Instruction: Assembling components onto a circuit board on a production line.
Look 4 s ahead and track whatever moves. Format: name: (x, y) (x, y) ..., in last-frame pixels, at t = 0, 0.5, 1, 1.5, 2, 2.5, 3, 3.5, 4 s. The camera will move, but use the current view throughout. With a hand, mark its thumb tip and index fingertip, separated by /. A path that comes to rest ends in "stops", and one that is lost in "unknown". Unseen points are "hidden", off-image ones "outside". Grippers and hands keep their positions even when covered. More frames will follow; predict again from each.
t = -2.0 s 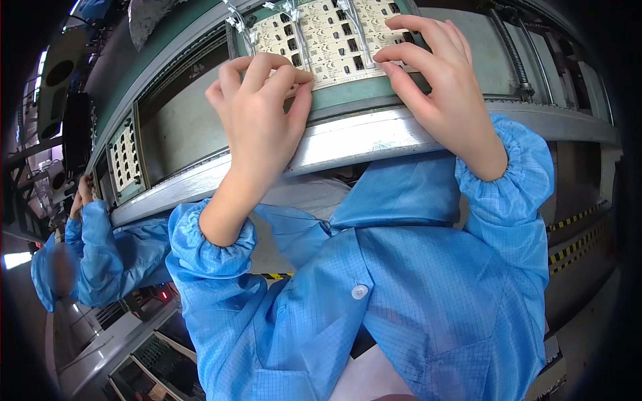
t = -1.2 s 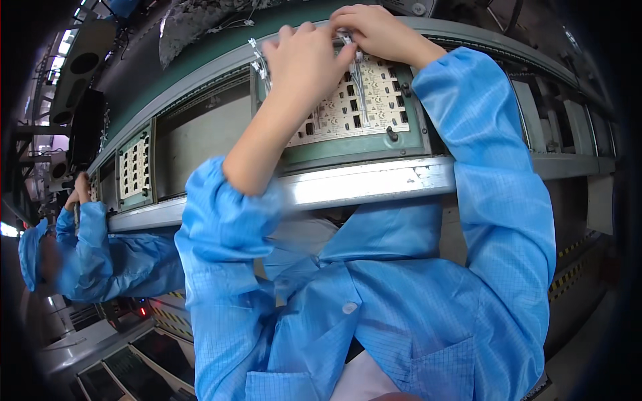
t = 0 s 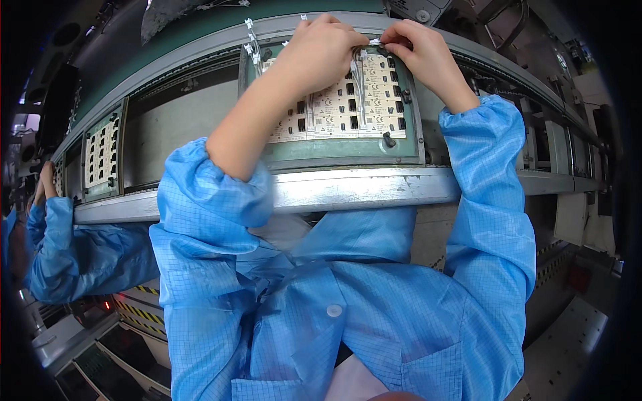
left hand: (345, 50)/(363, 41) (273, 22)/(278, 17) (316, 48)/(335, 41) (241, 11)/(246, 5) (273, 42)/(286, 24) (271, 34)/(278, 16) (272, 42)/(289, 32) (253, 36)/(270, 25) (249, 58)/(259, 50)
right hand: (388, 42)/(384, 33) (393, 44)/(388, 38) (391, 32)/(386, 26) (391, 32)/(382, 24) (354, 44)/(333, 35) (309, 33)/(304, 28) (316, 37)/(309, 37) (312, 36)/(306, 32) (322, 38)/(303, 37)

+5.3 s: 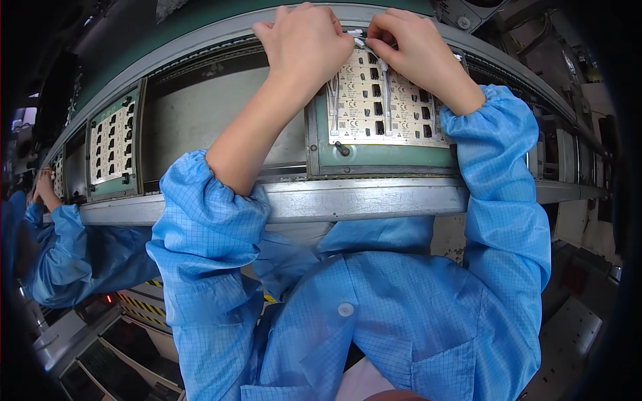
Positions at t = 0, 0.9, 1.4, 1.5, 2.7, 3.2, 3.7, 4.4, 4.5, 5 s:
left hand: (339, 33)/(329, 34) (322, 30)/(316, 29) (327, 35)/(332, 32) (325, 36)/(332, 33) (313, 28)/(324, 18) (334, 39)/(346, 30) (319, 29)/(345, 22) (314, 23)/(342, 12) (314, 16)/(342, 3) (323, 24)/(347, 24)
right hand: (371, 41)/(375, 35) (353, 47)/(361, 43) (364, 49)/(367, 40) (361, 50)/(364, 41) (408, 24)/(399, 20) (399, 34)/(389, 29) (482, 10)/(471, 0) (466, 34)/(446, 10) (470, 32)/(450, 6) (391, 26)/(359, 14)

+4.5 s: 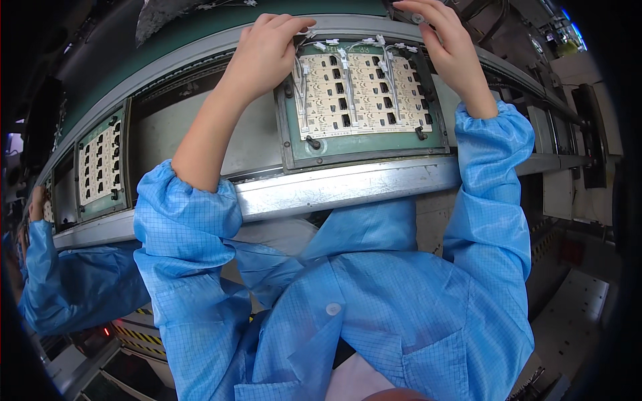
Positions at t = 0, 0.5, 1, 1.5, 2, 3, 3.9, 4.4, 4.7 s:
green carrier with cream circuit board: (99, 165) (99, 165) (99, 165) (99, 165) (106, 152) (101, 160) (101, 162) (97, 168) (99, 169)
left hand: (287, 36)/(310, 22) (295, 43)/(316, 41) (242, 23)/(261, 6) (77, 165)/(73, 156) (84, 162)/(79, 165) (69, 174)/(75, 181) (69, 174)/(69, 183) (67, 183)/(66, 190) (67, 186)/(65, 191)
right hand: (423, 27)/(402, 8) (355, 37)/(326, 31) (340, 39)/(326, 33) (336, 25)/(315, 25) (349, 47)/(322, 44) (266, 93)/(249, 39) (433, 96)/(473, 65) (498, 149)/(507, 136) (506, 146)/(511, 134)

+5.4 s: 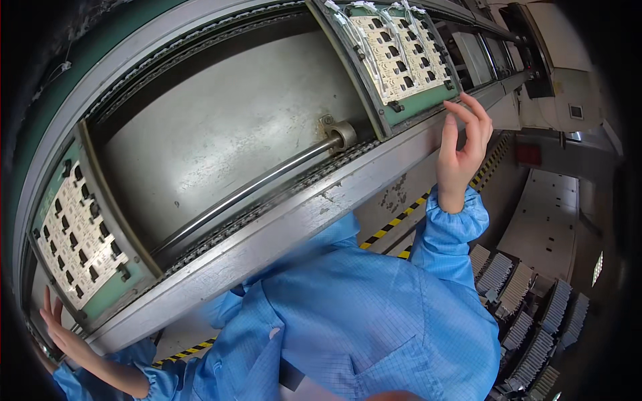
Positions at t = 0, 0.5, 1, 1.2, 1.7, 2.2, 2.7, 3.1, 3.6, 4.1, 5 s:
green carrier with wired circuit board: (400, 58) (400, 58) (400, 58) (400, 58) (400, 58) (400, 58) (446, 49) (477, 51) (490, 51) (492, 39) (504, 50)
green carrier with cream circuit board: (78, 239) (80, 236) (80, 235) (78, 240) (77, 243) (76, 245) (75, 241) (70, 253) (69, 265) (74, 263) (65, 273)
left hand: (41, 311)/(43, 290) (59, 325)/(44, 319) (60, 319)/(46, 320) (58, 325)/(47, 311) (55, 326)/(44, 312) (52, 317)/(43, 307) (49, 308)/(43, 300) (51, 314)/(47, 313) (51, 315)/(50, 314) (65, 331)/(58, 318) unknown
right hand: (448, 118)/(446, 106) (380, 118)/(366, 95) (409, 106)/(406, 88) (415, 110)/(407, 95) (413, 100)/(413, 82) (315, 117)/(348, 51) (425, 72)/(461, 54) (464, 67)/(491, 69) (482, 67)/(500, 70) (460, 44)/(468, 36) unknown

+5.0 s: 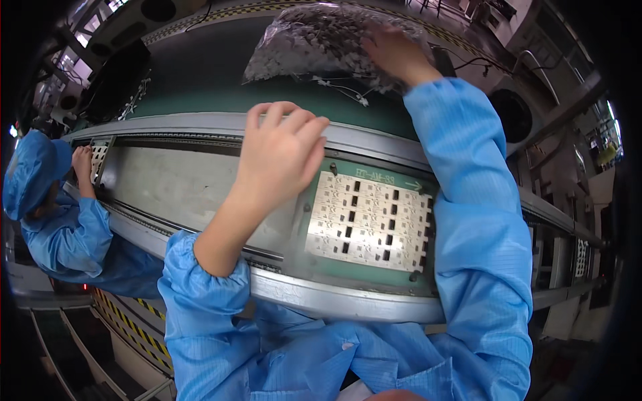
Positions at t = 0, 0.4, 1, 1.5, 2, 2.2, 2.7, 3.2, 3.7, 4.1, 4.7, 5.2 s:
bunch of white connector wires: hidden hidden hidden hidden hidden (355, 21) (339, 109) (338, 118) stops
white wire with connector: hidden hidden hidden hidden hidden hidden hidden (315, 106) (309, 94) (288, 73) (328, 137) (322, 147)
white wire with connector: hidden hidden hidden hidden hidden hidden hidden hidden (324, 85) (347, 104) (392, 149) (373, 165)
left hand: (316, 139)/(322, 122) (321, 142)/(326, 122) (333, 155)/(331, 150) (331, 156)/(327, 156) (337, 162)/(332, 161) (333, 169)/(333, 164) (332, 157)/(328, 155) (291, 120)/(294, 109) (291, 99)/(296, 95) (276, 85)/(281, 78) (335, 173)/(351, 169) (317, 180)/(324, 173)
right hand: (359, 42)/(364, 22) (356, 37)/(360, 38) (343, 43)/(355, 30) (367, 4)/(373, 1) outside (371, 17)/(360, 3) (369, 112)/(341, 97) (359, 95)/(335, 88) (329, 83)/(327, 78) (403, 22)/(407, 23) (412, 152)/(406, 141) (390, 196)/(382, 183)

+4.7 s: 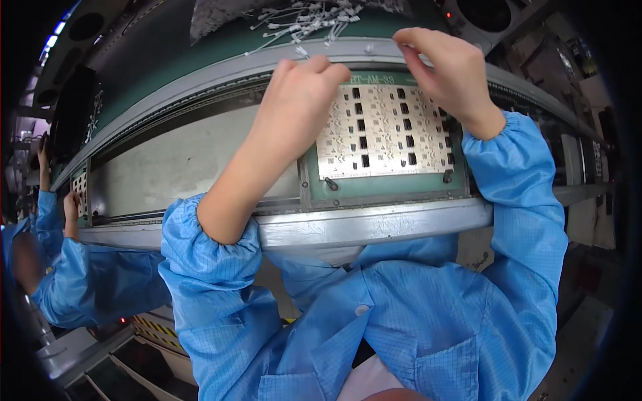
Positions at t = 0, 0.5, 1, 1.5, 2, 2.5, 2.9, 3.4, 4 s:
white wire with connector: (305, 55) (302, 68) (310, 66) stops
white wire with connector: (383, 46) (368, 70) (366, 73) (378, 61) (387, 71) (360, 60) (355, 63) (359, 64) (361, 69)
left hand: (325, 89)/(343, 81) (307, 104)/(313, 94) (309, 103)/(310, 100) (311, 102)/(313, 98) (313, 111)/(312, 106) (246, 49)/(244, 39) (238, 50)/(238, 47) (218, 19)/(218, 18) (319, 104)/(321, 100)
right hand: (408, 46)/(398, 34) (396, 100)/(383, 87) (392, 108)/(388, 99) (387, 87)/(384, 82) (395, 77)/(388, 66) (375, 81)/(371, 72) (372, 93)/(371, 89) (378, 96)/(375, 91) (391, 109)/(374, 107)

